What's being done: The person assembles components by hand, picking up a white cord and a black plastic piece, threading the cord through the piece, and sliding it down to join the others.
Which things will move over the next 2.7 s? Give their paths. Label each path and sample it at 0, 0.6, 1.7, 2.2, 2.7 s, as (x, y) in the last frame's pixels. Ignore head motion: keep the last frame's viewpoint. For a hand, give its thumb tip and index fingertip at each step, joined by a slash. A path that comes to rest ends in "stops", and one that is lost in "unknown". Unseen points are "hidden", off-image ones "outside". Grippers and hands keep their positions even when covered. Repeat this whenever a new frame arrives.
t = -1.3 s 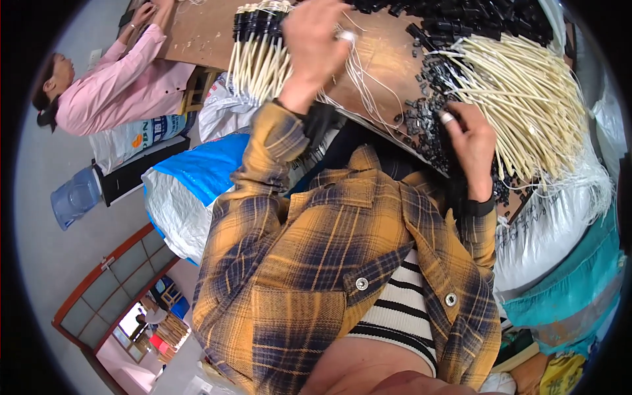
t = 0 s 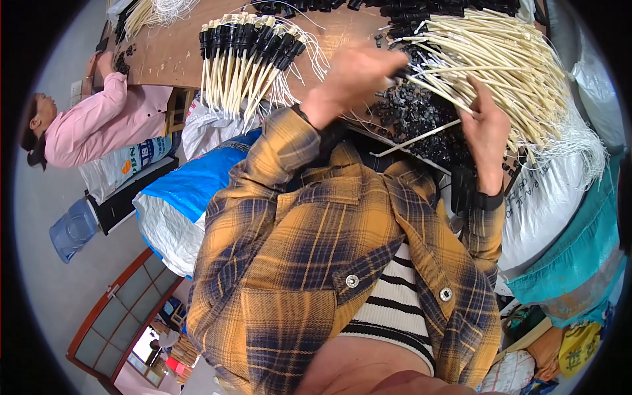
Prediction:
cream tube with white cord: (444, 96) (424, 65) hidden (383, 98) (384, 97)
black plastic sleeve: (399, 72) (397, 71) hidden (424, 100) (425, 102)
left hand: (395, 73)/(403, 66) (396, 81)/(400, 66) (402, 97)/(408, 97) (362, 39)/(373, 29) (377, 50)/(383, 38)
right hand: (454, 102)/(464, 77) (413, 100)/(418, 88) (413, 107)/(409, 97) (438, 101)/(435, 99) (439, 99)/(436, 99)

